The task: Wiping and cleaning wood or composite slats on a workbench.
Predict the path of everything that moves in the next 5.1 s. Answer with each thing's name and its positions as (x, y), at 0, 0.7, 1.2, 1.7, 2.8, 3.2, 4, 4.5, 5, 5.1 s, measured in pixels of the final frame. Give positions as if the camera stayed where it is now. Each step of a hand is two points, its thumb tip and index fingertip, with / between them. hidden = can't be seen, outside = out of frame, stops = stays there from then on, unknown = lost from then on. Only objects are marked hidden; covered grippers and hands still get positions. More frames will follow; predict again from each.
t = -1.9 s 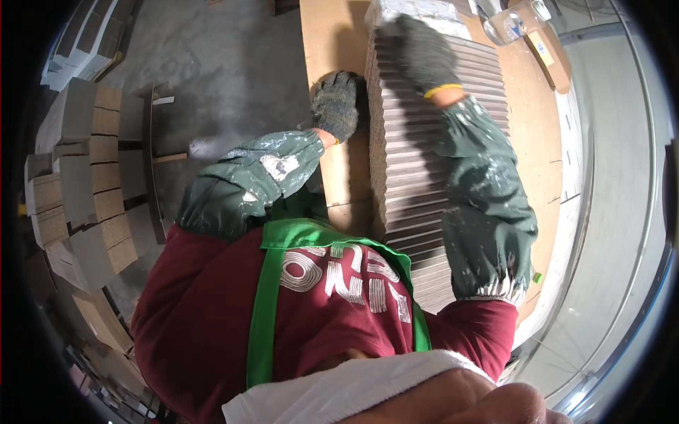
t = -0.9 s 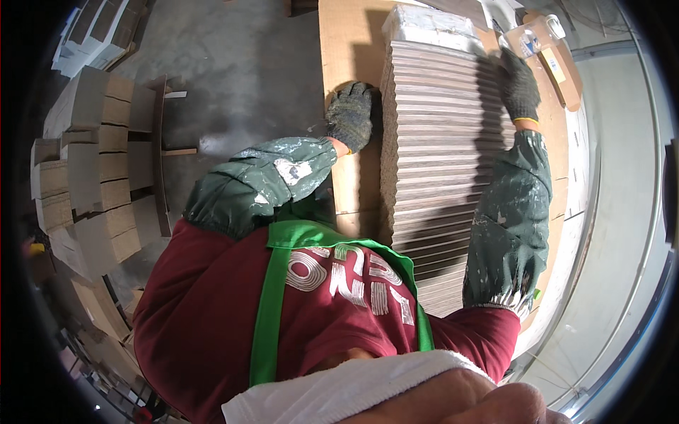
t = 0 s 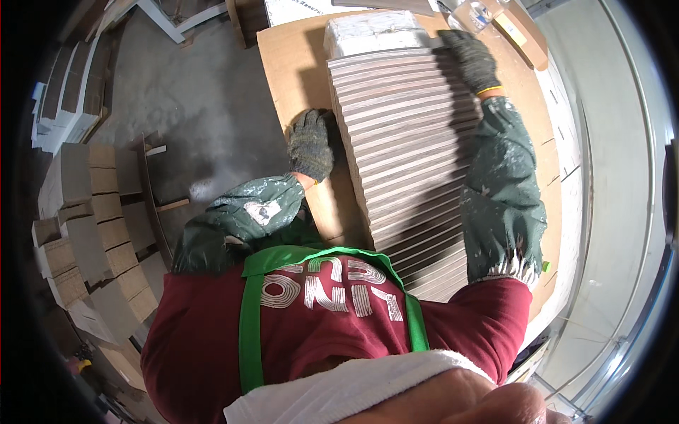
small sanding block: (439, 42) hidden hidden (336, 161) (410, 263) (465, 285) (421, 165) (465, 161) (446, 162) (442, 163)
left hand: (323, 143)/(320, 116) (345, 145)/(346, 116) (323, 65)/(324, 47) (313, 47)/(304, 30) (306, 30)/(292, 18) (301, 35)/(288, 21) (307, 42)/(294, 24) stops
right hand: (444, 51)/(441, 30) (413, 78)/(418, 81) (391, 164)/(400, 151) (329, 179)/(350, 153) (397, 269)/(424, 264) (462, 295)/(487, 282) (441, 183)/(439, 149) (470, 163)/(474, 139) (386, 192)/(377, 165) (454, 173)/(452, 150)

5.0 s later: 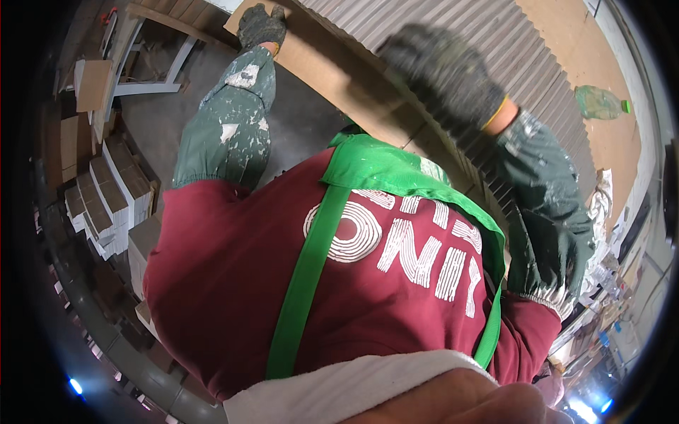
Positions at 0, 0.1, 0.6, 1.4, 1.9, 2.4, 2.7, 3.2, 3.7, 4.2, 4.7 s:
small sanding block: (455, 22) (452, 24) (424, 92) (417, 58) outside outside outside outside outside outside outside
right hand: (416, 69)/(392, 49) (470, 27)/(453, 8) (434, 111)/(434, 80) (436, 81)/(420, 38) (418, 3)/outside outside outside outside outside outside outside

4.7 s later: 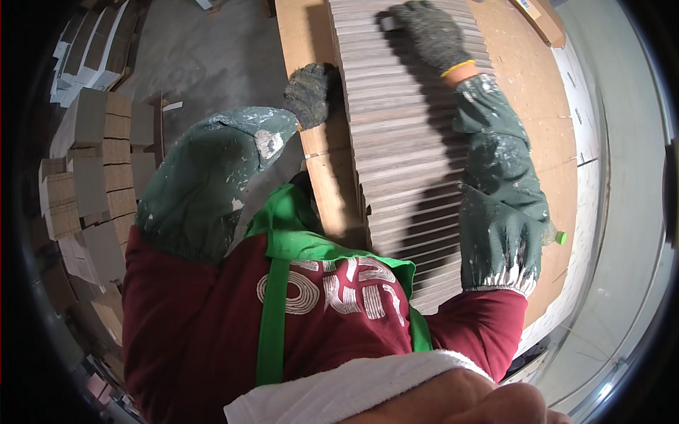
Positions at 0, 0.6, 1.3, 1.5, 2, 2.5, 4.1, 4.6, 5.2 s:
small sanding block: (389, 22) (494, 55) (504, 139) (499, 98) (511, 69) (501, 75) (506, 278) (415, 318) (423, 372)
left hand: (323, 94)/(325, 70) (320, 93)/(321, 68) (321, 85)/(325, 60) (322, 86)/(323, 62) (312, 92)/(313, 68) (318, 84)/(321, 73) (328, 58)/(323, 59) (331, 54)/(323, 64) (335, 63)/(330, 55)
right hand: (396, 26)/(397, 16) (499, 65)/(496, 55) (508, 154)/(518, 128) (504, 107)/(509, 85) (515, 76)/(512, 61) (511, 78)/(507, 69) (502, 281)/(522, 274) (410, 332)/(432, 318) (418, 371)/(429, 375)

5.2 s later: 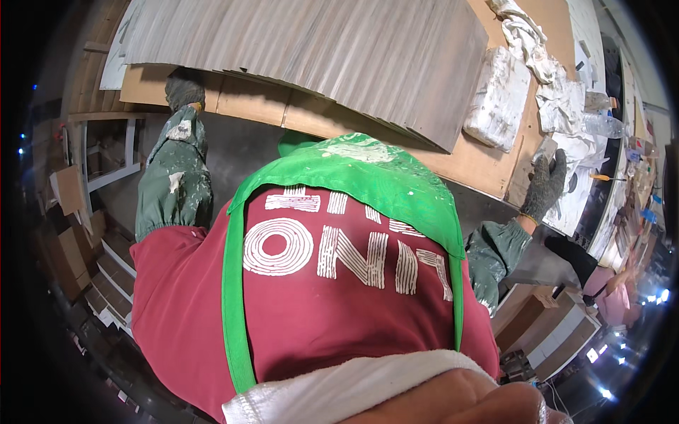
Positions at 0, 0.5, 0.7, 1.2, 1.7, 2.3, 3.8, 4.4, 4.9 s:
small sanding block: (545, 151) (379, 71) (418, 11) (391, 24) (536, 68) (543, 191) hidden hidden hidden
white wiping rag: (522, 37) (522, 37) (522, 37) (522, 37) (522, 37) (522, 37) (396, 14) (392, 13) (334, 43)
left hand: (190, 75)/(186, 76) (177, 80)/(182, 86) (175, 74)/(182, 81) (177, 75)/(180, 79) (181, 70)/(181, 71) (184, 78)/(181, 75) (172, 82)/(184, 83) (188, 83)/(183, 83) (192, 84)/(183, 84)
right hand: (540, 155)/(553, 149) (392, 55)/(379, 39) (412, 17)/outside (391, 29)/(391, 9) (528, 66)/(540, 59) (553, 190)/(560, 197) (395, 37)/(408, 9) (384, 42)/(396, 10) (346, 81)/(350, 39)

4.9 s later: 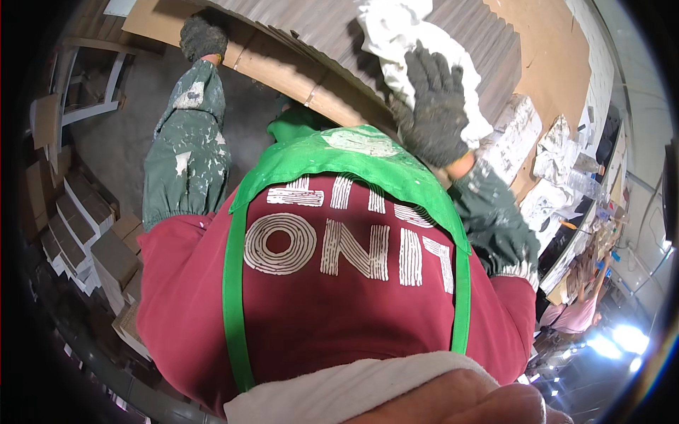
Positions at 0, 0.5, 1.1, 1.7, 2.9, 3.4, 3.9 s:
white wiping rag: (416, 51) (438, 20) outside outside outside outside outside
left hand: (215, 26)/(205, 23) (216, 20)/(208, 17) (221, 23)/(210, 16) (223, 31)/(211, 20) (256, 34)/(241, 24) (268, 36)/(249, 22) (225, 6)/(215, 2)
right hand: (400, 87)/(420, 49) (415, 41)/(433, 13) outside outside outside outside outside

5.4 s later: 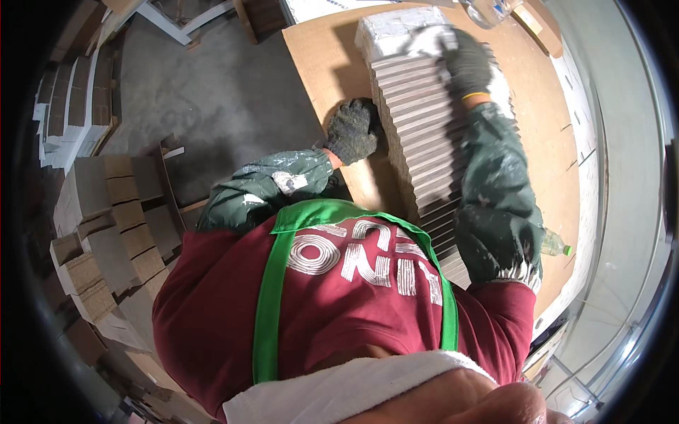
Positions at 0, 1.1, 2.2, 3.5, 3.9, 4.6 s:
small sanding block: hidden hidden (476, 383) hidden (399, 79) (383, 67)
white wiping rag: (451, 53) (543, 229) (520, 289) (520, 289) hidden hidden
left hand: (374, 132)/(371, 112) (366, 110)/(357, 83) (348, 88)/(344, 76) (359, 109)/(354, 91) (352, 121)/(351, 104) (359, 129)/(360, 110)
right hand: (438, 50)/(450, 35) (551, 229)/(564, 220) (487, 391)/(487, 388) (546, 262)/(560, 248) (425, 91)/(412, 71) (420, 71)/(392, 54)

